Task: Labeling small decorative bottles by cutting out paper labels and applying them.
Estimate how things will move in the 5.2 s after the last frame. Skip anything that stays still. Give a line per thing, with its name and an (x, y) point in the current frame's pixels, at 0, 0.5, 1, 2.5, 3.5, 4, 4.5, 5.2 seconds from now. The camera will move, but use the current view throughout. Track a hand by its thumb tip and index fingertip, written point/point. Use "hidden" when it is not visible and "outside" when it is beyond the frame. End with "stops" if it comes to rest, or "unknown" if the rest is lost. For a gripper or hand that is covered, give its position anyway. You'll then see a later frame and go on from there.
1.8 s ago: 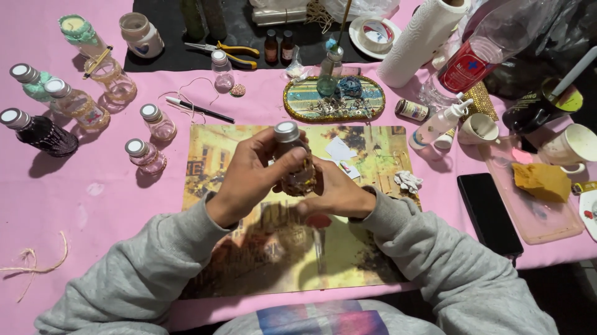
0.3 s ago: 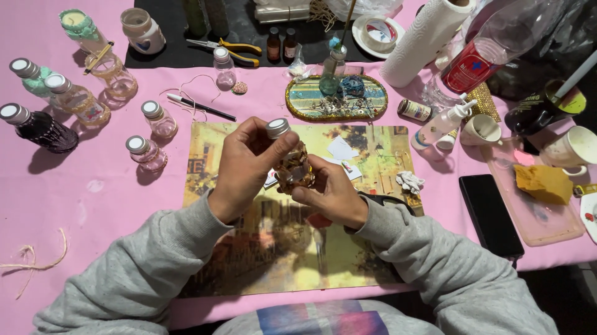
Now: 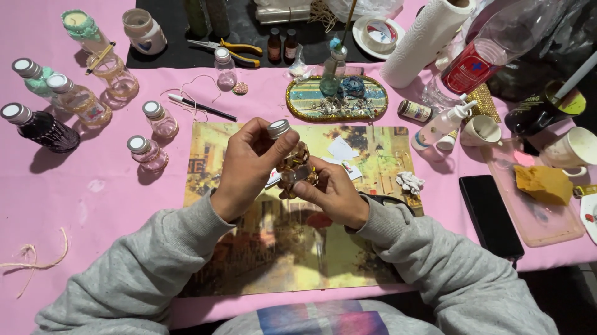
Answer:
amber decorated bottle with silver cap: (293, 161) (238, 106) (149, 57) (152, 66) stops
small clear bottle with silver cap: (160, 121) (160, 121) (160, 121) (165, 119) (245, 201) stops
thin pale pink string: (195, 91) (195, 91) (195, 91) (195, 91) (195, 91) (210, 87) (227, 101) (226, 100)
left hand: (291, 136)/(287, 136) (237, 84)/(230, 77) (149, 52)/(139, 40) (170, 118)/(155, 97) (206, 123)/(199, 112) (199, 103)/(197, 100) (234, 87)/(225, 87) (253, 214)/(244, 168)
right hand: (297, 187)/(285, 172) (300, 190)/(290, 158) (298, 191)/(288, 176) (305, 174)/(298, 185) (307, 174)/(308, 180) (308, 171)/(308, 178) (309, 171)/(310, 177) (313, 167)/(313, 174)

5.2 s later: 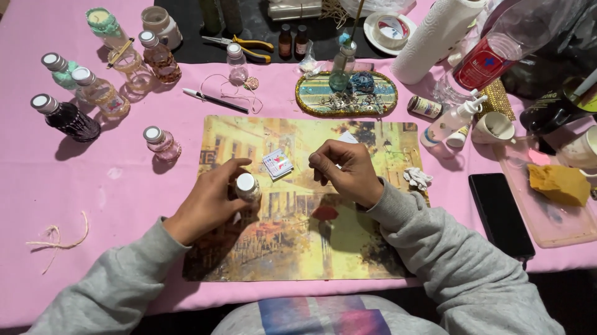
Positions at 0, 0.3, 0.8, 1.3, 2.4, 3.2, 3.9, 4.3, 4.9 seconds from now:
small clear bottle with silver cap: (247, 191) (281, 162) (305, 146) (299, 152) (293, 143) (267, 128) (272, 131) (292, 148) (305, 160)
paper label with colorful print: hidden hidden hidden hidden hidden (289, 164) (310, 149) (322, 150) (315, 172)
left hand: (255, 205)/(248, 160) (281, 171)/(284, 153) (286, 141)/(310, 125) (289, 153)/(309, 125) (260, 134)/(297, 117) (264, 134)/(272, 100) (253, 129)/(276, 109) (267, 138)/(301, 129) (285, 151)/(316, 133)
right hand: (314, 159)/(315, 166) (316, 156)/(317, 164) (320, 142)/(316, 152) (306, 182)/(298, 167) (294, 166)/(290, 154) (298, 163)/(302, 145) (309, 156)/(299, 147) (337, 153)/(319, 135) (322, 162)/(313, 144)

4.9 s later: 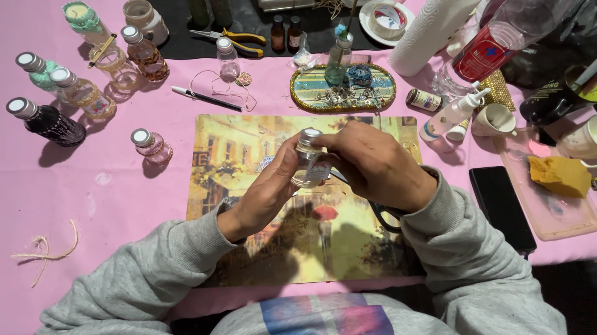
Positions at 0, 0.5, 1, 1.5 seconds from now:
left hand: (287, 151)/(317, 131) (315, 178)/(315, 131) (305, 175)/(315, 134) (306, 174)/(315, 134)
right hand: (325, 161)/(316, 143) (329, 162)/(323, 151) stops

